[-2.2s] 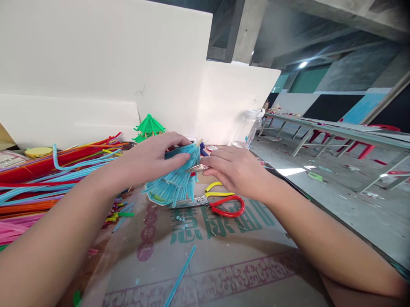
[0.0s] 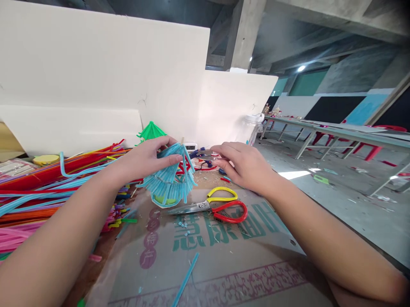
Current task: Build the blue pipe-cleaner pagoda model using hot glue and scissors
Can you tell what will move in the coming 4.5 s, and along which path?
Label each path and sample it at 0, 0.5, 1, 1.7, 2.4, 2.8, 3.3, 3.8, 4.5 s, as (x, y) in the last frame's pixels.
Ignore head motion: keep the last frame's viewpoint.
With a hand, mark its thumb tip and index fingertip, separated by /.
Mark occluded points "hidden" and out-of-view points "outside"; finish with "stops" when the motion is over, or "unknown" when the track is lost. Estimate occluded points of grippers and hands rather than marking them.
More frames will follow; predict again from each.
small metal snips: (208, 157) (205, 166) (197, 174) (196, 176) (197, 174) (197, 174) (198, 170) stops
left hand: (186, 159)/(180, 154) (170, 156)/(171, 146) (186, 160)/(187, 152) (188, 161)/(188, 153) stops
right hand: (214, 161)/(210, 154) (214, 167)/(211, 164) (200, 178)/(199, 170) (199, 180)/(198, 173) (202, 179)/(200, 171) (202, 178)/(199, 171) (203, 174)/(201, 166) stops

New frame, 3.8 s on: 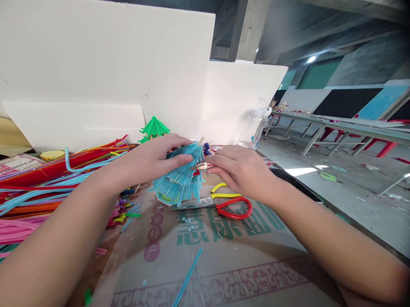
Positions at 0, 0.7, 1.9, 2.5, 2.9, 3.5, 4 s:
blue pipe-cleaner pagoda: (179, 177) (178, 176) (179, 176) (172, 171) (172, 169) (169, 162) (169, 159)
small metal snips: (203, 166) (204, 165) (204, 166) (215, 173) stops
blue pipe cleaner: (187, 280) (187, 280) (187, 280) (187, 280) (185, 299) (172, 201) (172, 201)
left hand: (195, 157)/(196, 149) (194, 157)/(195, 148) (194, 157)/(195, 147) (180, 152)/(177, 142) (180, 142)/(175, 141) (170, 141)/(165, 139) (173, 136)/(170, 136)
right hand: (208, 170)/(205, 164) (208, 170)/(206, 161) (209, 170)/(206, 163) (217, 169)/(210, 161) (192, 296)/(186, 279) (201, 216)/(191, 208) (177, 259)/(166, 267)

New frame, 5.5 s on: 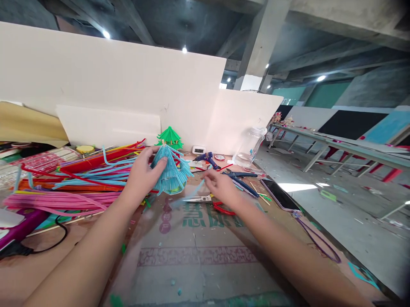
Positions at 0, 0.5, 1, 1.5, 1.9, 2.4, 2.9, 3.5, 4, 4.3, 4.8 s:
blue pipe-cleaner pagoda: (170, 171) (172, 176) (172, 176) (172, 176) (172, 177) (173, 179) (170, 183) (169, 180) (169, 178) (173, 177) (175, 175)
blue pipe cleaner: (188, 196) (197, 189) (195, 197) (195, 198) (195, 199) (194, 203) (184, 208) (175, 201) (177, 199) (178, 197) (181, 198)
left hand: (167, 157)/(166, 150) (171, 159)/(171, 154) (172, 159)/(167, 147) (171, 160)/(171, 149) (172, 161)/(173, 150) (173, 158)/(173, 150) (175, 160)/(172, 154) (169, 156)/(167, 151) (170, 157)/(167, 152) (171, 153)/(168, 149) (176, 155)/(172, 146)
right hand: (206, 178)/(203, 178) (183, 161)/(186, 166) (180, 167)/(183, 174) (180, 167)/(183, 175) (183, 164)/(185, 172) (180, 169)/(183, 177) (175, 175)/(179, 181) (169, 194)/(171, 203) (171, 193)/(174, 203) (195, 169)/(201, 180) (206, 165)/(209, 159)

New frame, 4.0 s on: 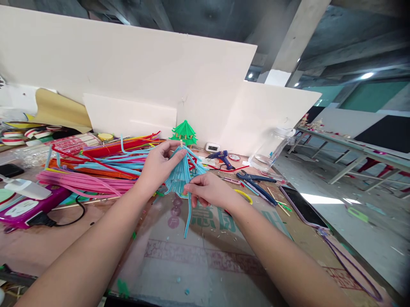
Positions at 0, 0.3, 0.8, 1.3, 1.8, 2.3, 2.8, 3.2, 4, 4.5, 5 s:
blue pipe-cleaner pagoda: (183, 173) (187, 172) (189, 171) (191, 170) stops
blue pipe cleaner: (190, 196) (191, 194) (194, 196) (196, 194) (185, 150) (182, 143) (176, 143) (153, 199) stops
dark blue hot glue gun: (220, 156) (220, 156) (219, 154) (229, 150) (232, 139) (232, 142) (238, 138) (239, 137) (234, 145) stops
left hand: (186, 151)/(183, 146) (188, 147)/(184, 143) (192, 150)/(188, 140) (193, 149)/(190, 138) (195, 152)/(192, 154) (181, 146)/(177, 150) (165, 131)/(156, 131) (190, 152)/(181, 147) (182, 163)/(184, 149) stops
right hand: (184, 188)/(186, 199) (210, 167)/(216, 179) (220, 165)/(224, 158) (225, 154)/(226, 155) (222, 147)/(220, 150) (223, 149)/(219, 154) (231, 143)/(224, 152) (231, 143)/(226, 152) (222, 150)/(226, 160) (221, 152)/(224, 160) (221, 150)/(221, 154)

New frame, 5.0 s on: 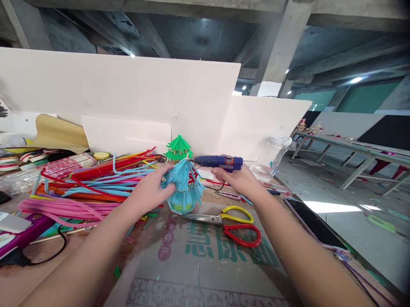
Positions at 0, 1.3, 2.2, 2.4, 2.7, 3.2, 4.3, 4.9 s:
dark blue hot glue gun: (220, 162) (217, 165) (217, 166) (215, 167) (215, 167) (215, 169) (211, 177) (212, 178)
right hand: (210, 168)/(213, 171) (207, 172)/(201, 164) (207, 174)/(210, 173) (207, 174)/(211, 176) (207, 175)/(213, 179) (207, 178)/(210, 177) (206, 190)/(203, 181) (208, 190)/(202, 181)

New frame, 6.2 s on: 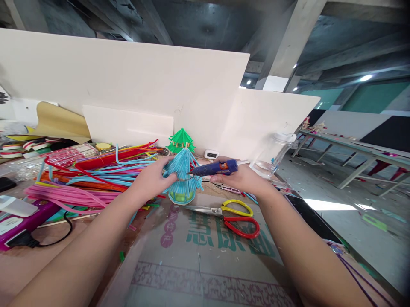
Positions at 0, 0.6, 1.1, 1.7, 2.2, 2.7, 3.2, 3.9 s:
dark blue hot glue gun: (216, 169) (218, 164) (218, 165) (218, 166) (218, 165) (220, 162) (221, 160) (224, 157)
right hand: (210, 180)/(208, 169) (211, 172)/(213, 167) (212, 174)/(210, 168) (211, 175)/(212, 166) (210, 175)/(213, 167) (211, 171)/(216, 166) (211, 168)/(218, 164) (212, 164)/(218, 161)

